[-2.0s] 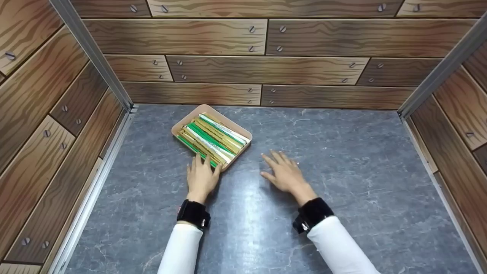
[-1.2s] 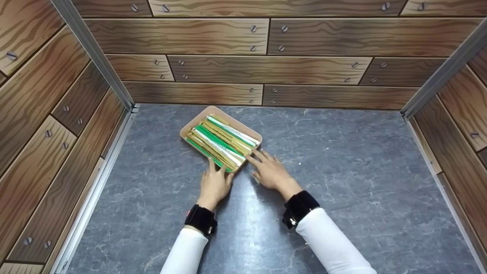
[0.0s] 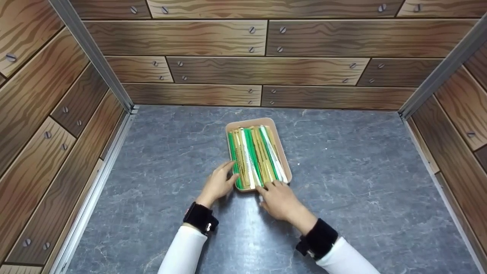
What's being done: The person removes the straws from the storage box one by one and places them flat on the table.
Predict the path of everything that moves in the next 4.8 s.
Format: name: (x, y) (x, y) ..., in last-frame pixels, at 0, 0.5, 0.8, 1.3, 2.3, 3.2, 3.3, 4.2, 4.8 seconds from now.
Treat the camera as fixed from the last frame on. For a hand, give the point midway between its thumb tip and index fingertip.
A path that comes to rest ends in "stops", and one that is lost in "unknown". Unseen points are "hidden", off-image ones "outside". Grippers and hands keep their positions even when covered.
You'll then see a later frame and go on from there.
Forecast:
beige storage box: (258, 155) (263, 171) stops
yellow wrapped straw: hidden hidden hidden hidden (285, 165) (294, 155) (307, 157) (355, 182) (354, 180)
right hand: (265, 196) (262, 216) (263, 209) (276, 182) (281, 179) (307, 172) (317, 172) (359, 190) (309, 180)

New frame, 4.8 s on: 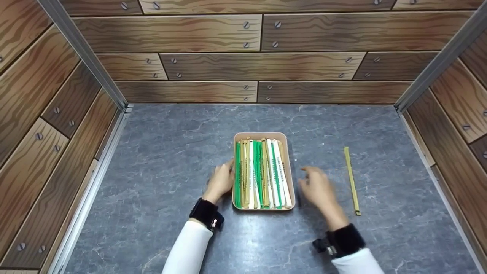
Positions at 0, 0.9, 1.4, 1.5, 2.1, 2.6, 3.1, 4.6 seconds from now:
white wrapped straw: (282, 172) (282, 172) (280, 161) (279, 161) (282, 165) (331, 166) (357, 177) (349, 172)
right hand: (306, 176) (284, 180) (280, 185) (280, 184) (291, 174) (339, 175) (364, 187) (271, 182)

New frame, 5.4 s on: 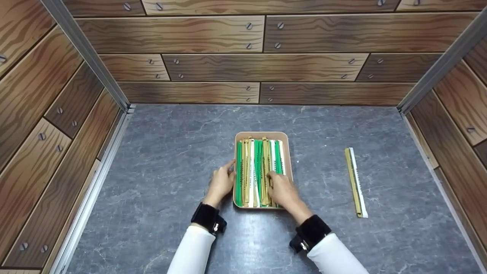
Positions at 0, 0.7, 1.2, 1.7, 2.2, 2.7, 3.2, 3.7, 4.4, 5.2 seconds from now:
yellow wrapped straw: (268, 169) (275, 168) (303, 163) (331, 170) (341, 174) stops
right hand: (276, 183) (281, 178) (309, 173) (340, 177) (351, 188) (354, 194) (343, 186) (287, 180) (273, 177) (281, 176)

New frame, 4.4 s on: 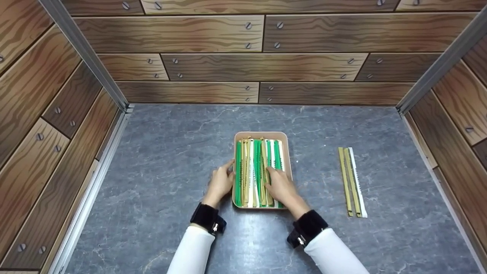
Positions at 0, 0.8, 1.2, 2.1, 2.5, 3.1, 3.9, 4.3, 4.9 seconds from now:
yellow wrapped straw: (266, 170) (271, 169) (278, 164) (337, 171) (340, 177) stops
right hand: (273, 177) (280, 176) (290, 173) (343, 186) (344, 191) (339, 185) (273, 181) (265, 187) (271, 187)

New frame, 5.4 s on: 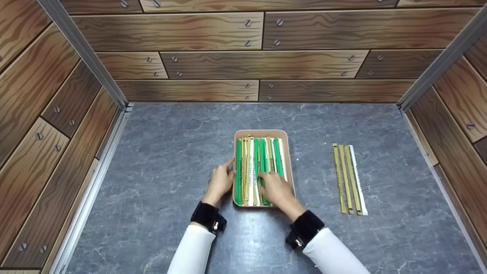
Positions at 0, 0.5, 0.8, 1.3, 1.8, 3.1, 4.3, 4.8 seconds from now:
green wrapped straw: (263, 167) (273, 171) (295, 172) (327, 175) (345, 176) (340, 172) stops
right hand: (267, 183) (278, 178) (300, 178) (337, 183) (353, 187) (272, 181) (272, 181) (283, 177)

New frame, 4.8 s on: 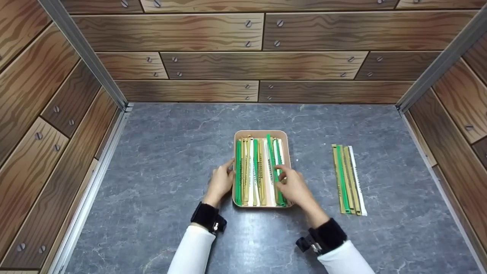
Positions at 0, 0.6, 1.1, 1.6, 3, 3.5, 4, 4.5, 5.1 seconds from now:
green wrapped straw: (273, 167) (314, 162) (332, 174) (332, 176) stops
white wrapped straw: hidden hidden hidden hidden (275, 161) (274, 163) (279, 164) (293, 166) (335, 169)
right hand: (282, 178) (323, 175) (336, 182) (334, 181) (280, 180) (281, 184) (281, 182) (297, 176) (342, 179)

